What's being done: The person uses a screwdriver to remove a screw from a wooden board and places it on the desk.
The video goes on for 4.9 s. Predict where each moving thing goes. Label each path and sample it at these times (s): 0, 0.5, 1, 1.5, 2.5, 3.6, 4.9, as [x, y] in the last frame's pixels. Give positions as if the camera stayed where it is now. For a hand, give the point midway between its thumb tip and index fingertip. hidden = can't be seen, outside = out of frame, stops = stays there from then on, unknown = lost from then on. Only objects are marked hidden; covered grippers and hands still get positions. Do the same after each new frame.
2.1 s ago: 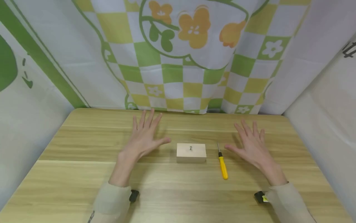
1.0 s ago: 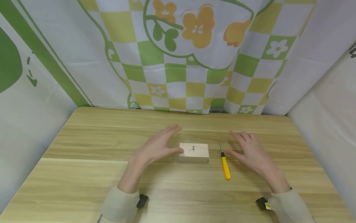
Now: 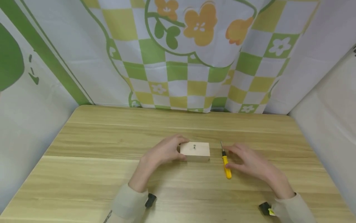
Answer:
yellow-handled screwdriver: [225, 162] [225, 162] [225, 163] [225, 161] [225, 156] [226, 147] [214, 135]
right hand: [218, 156] [218, 164] [217, 167] [218, 171] [218, 163] [219, 147] [205, 131]

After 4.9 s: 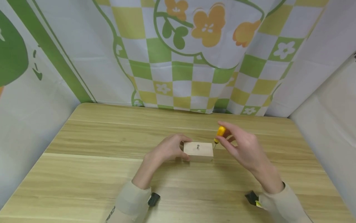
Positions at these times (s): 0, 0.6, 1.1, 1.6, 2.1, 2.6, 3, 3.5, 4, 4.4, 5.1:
yellow-handled screwdriver: [219, 135] [208, 131] [203, 129] [202, 129] [202, 128] [202, 130] [203, 130] [206, 129] [202, 129] stops
right hand: [211, 131] [201, 127] [197, 125] [194, 125] [195, 122] [194, 123] [194, 123] [197, 122] [196, 125] [194, 126] [192, 124]

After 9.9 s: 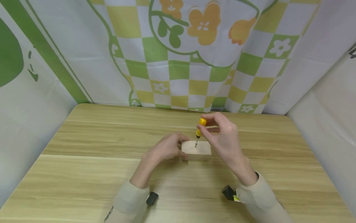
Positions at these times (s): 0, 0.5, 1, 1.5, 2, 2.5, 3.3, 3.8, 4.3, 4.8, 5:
right hand: [194, 123] [192, 124] [192, 123] [194, 123] [193, 123] [192, 128] [189, 127] [186, 127] [191, 124] stops

